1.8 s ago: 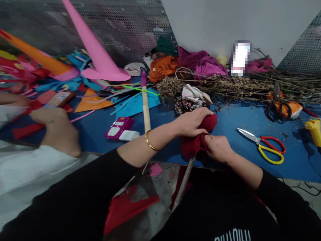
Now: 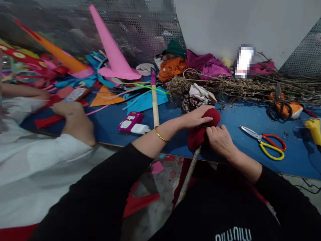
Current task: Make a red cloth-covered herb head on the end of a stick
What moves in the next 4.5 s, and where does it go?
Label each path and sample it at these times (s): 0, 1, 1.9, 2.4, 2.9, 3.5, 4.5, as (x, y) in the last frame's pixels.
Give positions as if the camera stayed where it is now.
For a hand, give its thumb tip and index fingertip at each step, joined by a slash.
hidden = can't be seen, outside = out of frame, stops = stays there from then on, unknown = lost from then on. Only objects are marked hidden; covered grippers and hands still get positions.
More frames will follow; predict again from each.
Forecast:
stick with red cloth-covered head: (201, 135) (200, 137) (198, 143) (198, 144) (197, 144) (200, 142) (210, 141)
left hand: (213, 119)/(216, 108) (215, 122)/(217, 111) (207, 133)/(219, 119) (206, 131)/(219, 119) (203, 130)/(217, 118) (214, 131)/(214, 113) (221, 135)/(223, 114)
right hand: (208, 133)/(208, 135) (204, 144)/(205, 145) (204, 146)/(205, 146) (204, 146)/(206, 147) (203, 147)/(205, 148) (208, 149)/(206, 150) (204, 155)/(205, 155)

